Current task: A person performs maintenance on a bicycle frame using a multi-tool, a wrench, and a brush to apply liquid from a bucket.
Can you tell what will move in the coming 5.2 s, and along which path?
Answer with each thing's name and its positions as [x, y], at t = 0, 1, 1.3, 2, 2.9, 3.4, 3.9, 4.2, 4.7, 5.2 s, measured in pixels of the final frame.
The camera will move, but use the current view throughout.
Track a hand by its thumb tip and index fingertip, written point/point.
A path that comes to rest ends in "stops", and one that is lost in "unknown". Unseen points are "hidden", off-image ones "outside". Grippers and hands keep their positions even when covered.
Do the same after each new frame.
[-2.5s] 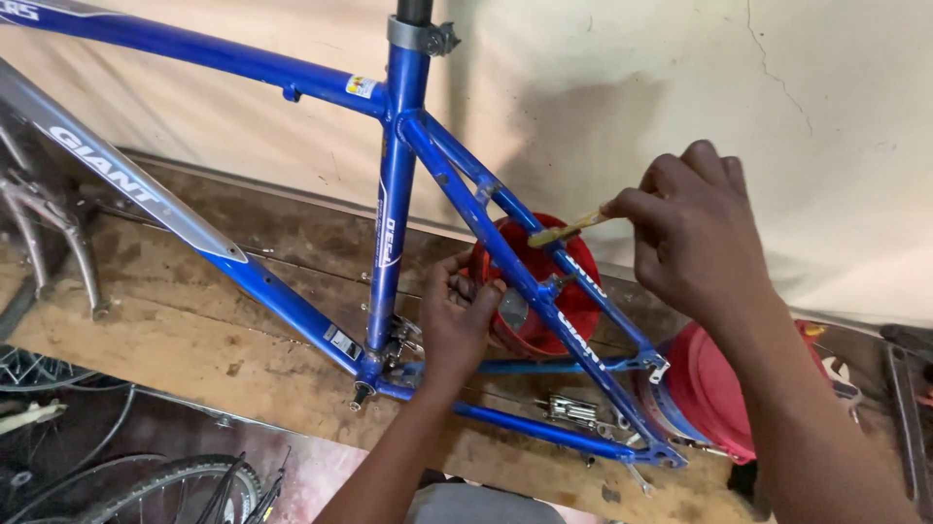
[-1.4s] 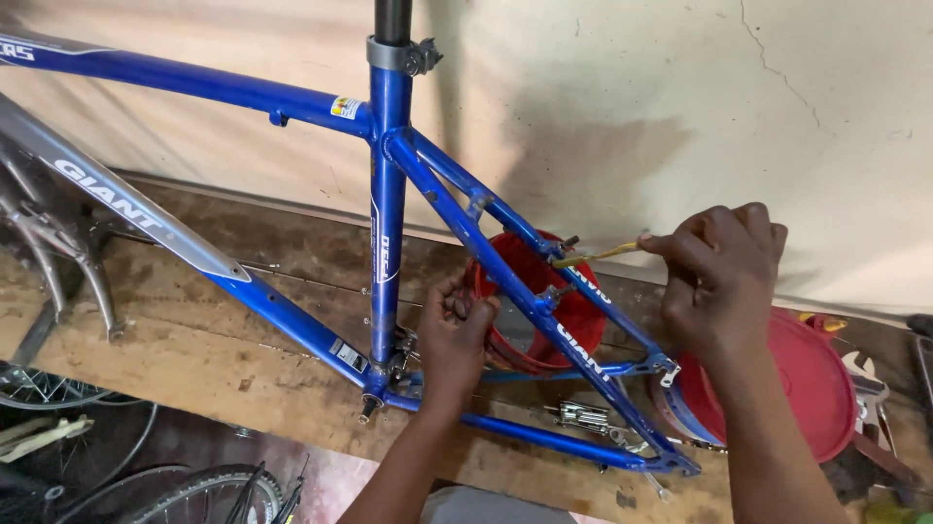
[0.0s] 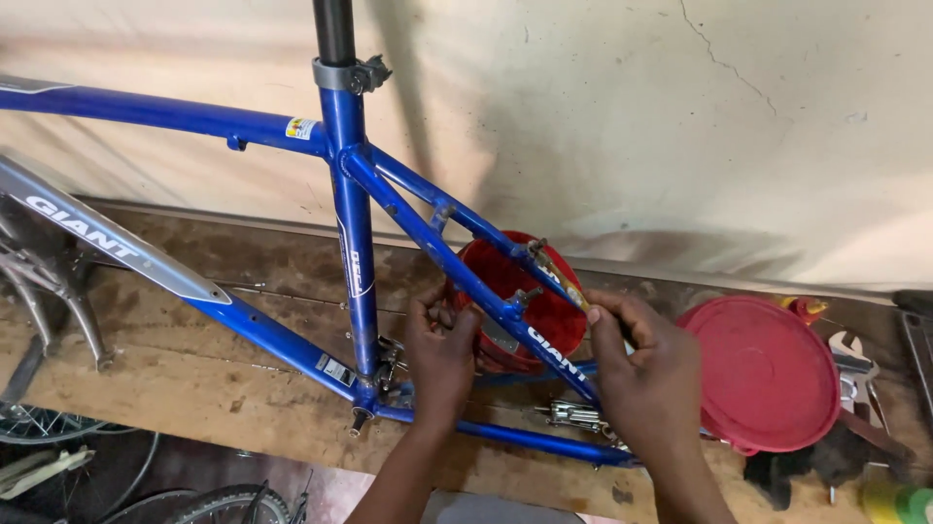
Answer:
yellow toothbrush: [569, 290] [574, 280] [572, 285] [575, 286] [569, 284] [573, 284] [579, 283] [580, 282] [559, 275] [581, 255]
right hand: [596, 308]/[578, 297] [605, 293]/[596, 273] [600, 299]/[589, 278] [601, 302]/[581, 274] [587, 296]/[570, 267] [592, 286]/[581, 269] [599, 287]/[588, 269] [596, 286]/[589, 268] [574, 292]/[554, 266] [628, 295]/[622, 264]

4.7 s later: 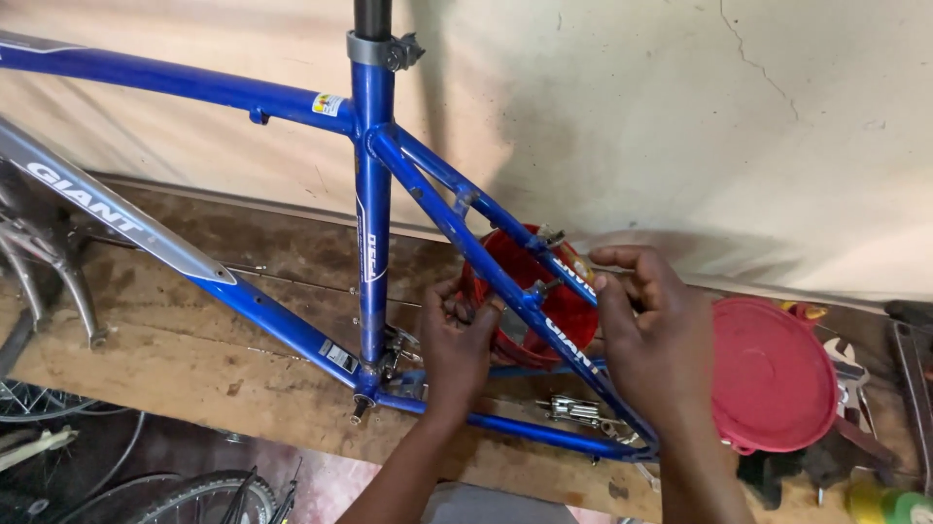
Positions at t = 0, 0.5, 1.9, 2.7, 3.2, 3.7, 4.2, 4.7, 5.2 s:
yellow toothbrush: [583, 266] [601, 249] [580, 264] [595, 254] [577, 255] [575, 262] [583, 257] [576, 265] [572, 269]
left hand: [495, 297]/[462, 286] [488, 302]/[460, 286] [482, 307]/[453, 295] [481, 309]/[453, 297] stops
right hand: [598, 283]/[578, 257] [646, 290]/[640, 259] [620, 306]/[579, 269] [602, 288]/[590, 245] [600, 285]/[579, 254] [597, 291]/[578, 260] [609, 290]/[593, 256] [591, 286]/[572, 253] [593, 290]/[576, 259]

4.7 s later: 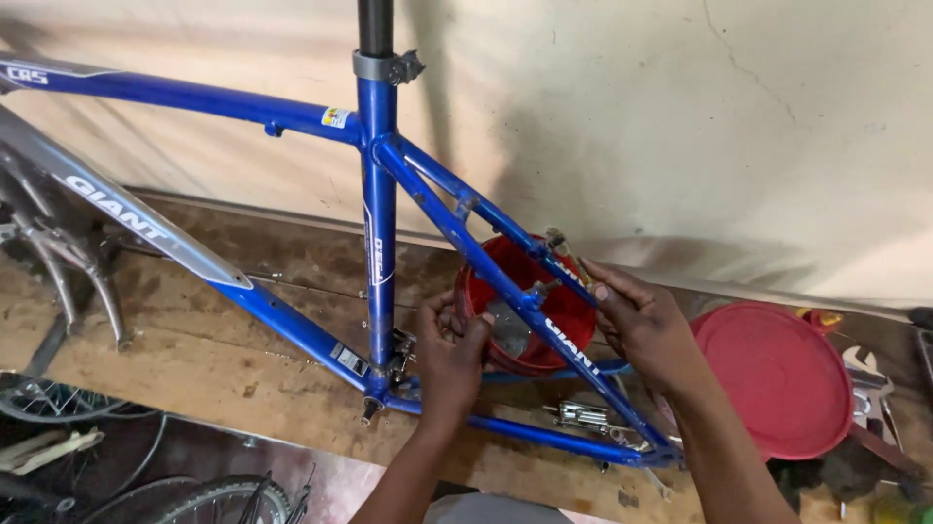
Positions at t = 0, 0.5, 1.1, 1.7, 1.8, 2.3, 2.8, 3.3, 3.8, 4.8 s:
open red bucket: [526, 304] [522, 301] [526, 307] [522, 309] [523, 312] [525, 341] [514, 320] [508, 338] [511, 342] [524, 339]
yellow toothbrush: [574, 262] [571, 266] [574, 267] [560, 325] [558, 325] [550, 324] [542, 322] [567, 286] [561, 295] [539, 308]
left hand: [490, 311]/[458, 297] [487, 311]/[458, 297] [491, 316]/[460, 301] [488, 326]/[457, 305] [491, 331]/[459, 307] [498, 351]/[466, 315] [467, 325]/[439, 311] [457, 341]/[436, 321] [466, 351]/[441, 334] [501, 348]/[465, 327]
right hand: [589, 282]/[570, 251] [592, 286]/[575, 257] [612, 292]/[594, 264] [578, 333]/[553, 320] [557, 333]/[538, 329] [538, 366]/[525, 355] [579, 327]/[549, 323] [607, 313]/[585, 293] [619, 362]/[594, 314] [576, 375]/[560, 335]

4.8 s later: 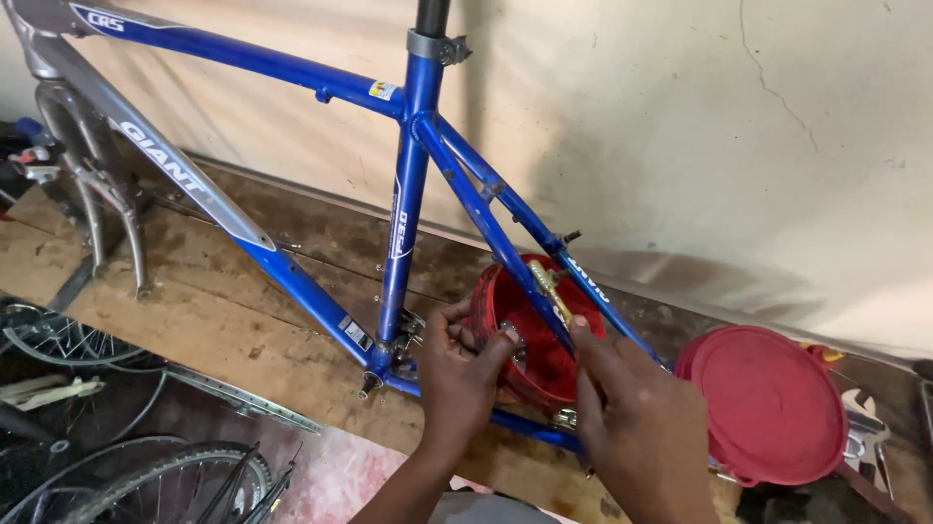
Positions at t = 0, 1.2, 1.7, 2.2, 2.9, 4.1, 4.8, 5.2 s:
open red bucket: [536, 329] [538, 336] [543, 337] [546, 340] [536, 338] [521, 335] [520, 335] [511, 334]
yellow toothbrush: [555, 298] [599, 284] [587, 312] [578, 320] [555, 233] [580, 271] [616, 298] [603, 279]
left hand: [513, 334]/[480, 311] [500, 334]/[474, 313] [508, 337]/[478, 314] [508, 335]/[476, 314] [496, 328]/[463, 312] [478, 326]/[453, 312] [473, 326]/[451, 308] [465, 325]/[446, 308]
right hand: [583, 366]/[572, 327] [629, 353]/[627, 312] [607, 356]/[591, 326] [593, 370]/[578, 328] [623, 240]/[583, 236] [645, 279]/[609, 274] [698, 314]/[647, 291] [654, 325]/[635, 297]

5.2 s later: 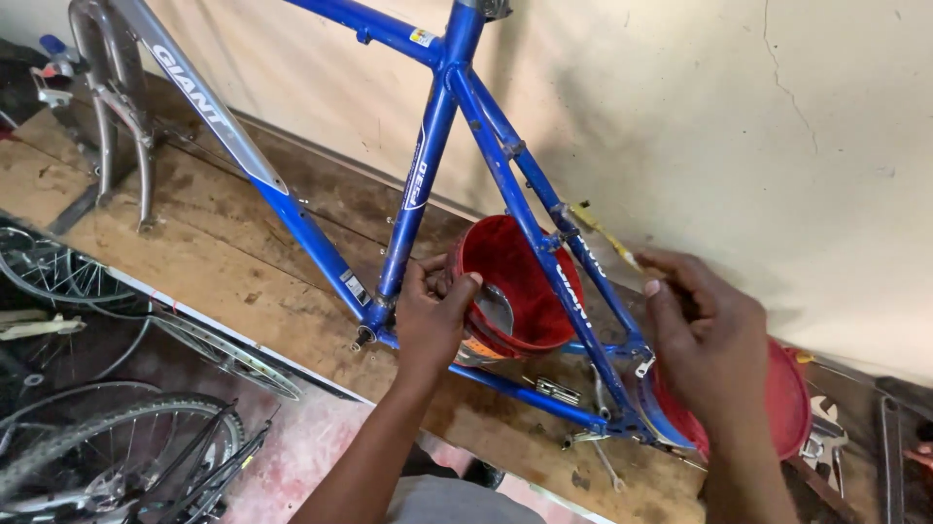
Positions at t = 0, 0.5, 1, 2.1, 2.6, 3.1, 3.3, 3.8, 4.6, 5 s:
open red bucket: [513, 290] [477, 269] [479, 282] [483, 265] [490, 267] [476, 261] [478, 262] [492, 269] [491, 281] [501, 288]
yellow toothbrush: [609, 239] [510, 208] [514, 159] [519, 170] [518, 155] [489, 148] [506, 199] [503, 202] [608, 386] [567, 308]
left hand: [472, 274]/[454, 261] [462, 271]/[443, 263] [451, 267]/[438, 261] [443, 253]/[435, 246] [450, 252]/[440, 241] [449, 253]/[441, 242] [448, 253]/[437, 244] [458, 254]/[445, 250] [450, 273]/[437, 254] [461, 281]/[444, 258]
right hand: [651, 284]/[637, 259] [496, 261]/[510, 231] [510, 214]/[519, 193] [527, 209]/[533, 192] [525, 194]/[523, 177] [487, 213]/[489, 183] [487, 260]/[500, 231] [486, 268]/[488, 233] [570, 428]/[591, 412] [539, 363]/[557, 332]

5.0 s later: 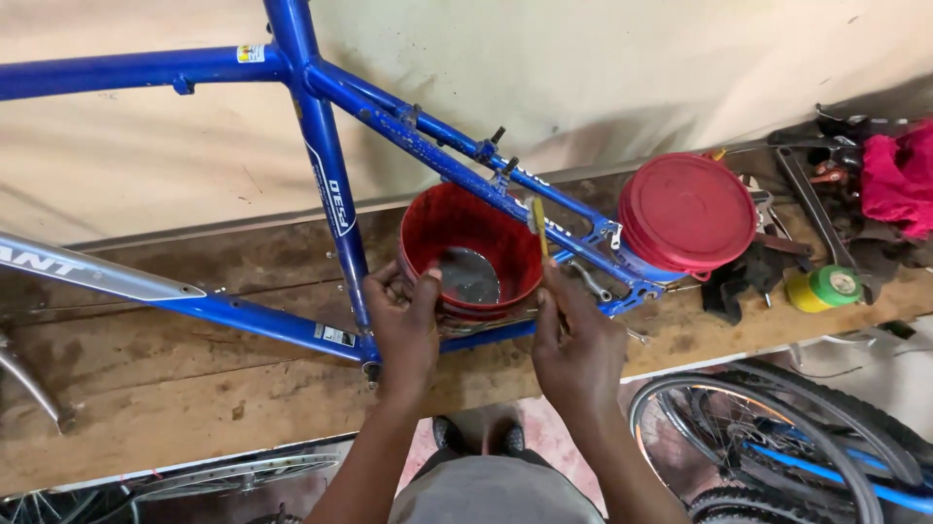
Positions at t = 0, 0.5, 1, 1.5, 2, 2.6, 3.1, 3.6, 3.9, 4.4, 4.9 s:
open red bucket: [472, 255] [497, 264] [442, 290] [334, 414] [342, 451] [400, 435] [449, 311] [445, 259] [444, 239] [449, 224] [446, 256]
yellow toothbrush: [542, 236] [652, 293] [664, 304] [580, 327] [400, 418] [429, 442] [499, 284] [426, 286] [424, 270] [425, 245] [422, 278]
left hand: [435, 272]/[403, 260] [461, 286]/[422, 268] [392, 343]/[365, 329] [277, 485]/[258, 472] [289, 483]/[268, 465] [348, 438]/[340, 414] [385, 349]/[372, 318] [411, 302]/[387, 296] [411, 278]/[388, 270] [413, 256]/[389, 249] [400, 297]/[373, 281]
right hand: [548, 296]/[547, 261] [660, 344]/[655, 316] [681, 351]/[672, 325] [606, 381]/[602, 345] [439, 443]/[422, 425] [442, 432]/[443, 430] [556, 407]/[569, 363] [556, 343]/[558, 298] [543, 339]/[537, 304] [560, 348]/[561, 330] [557, 331]/[556, 312]

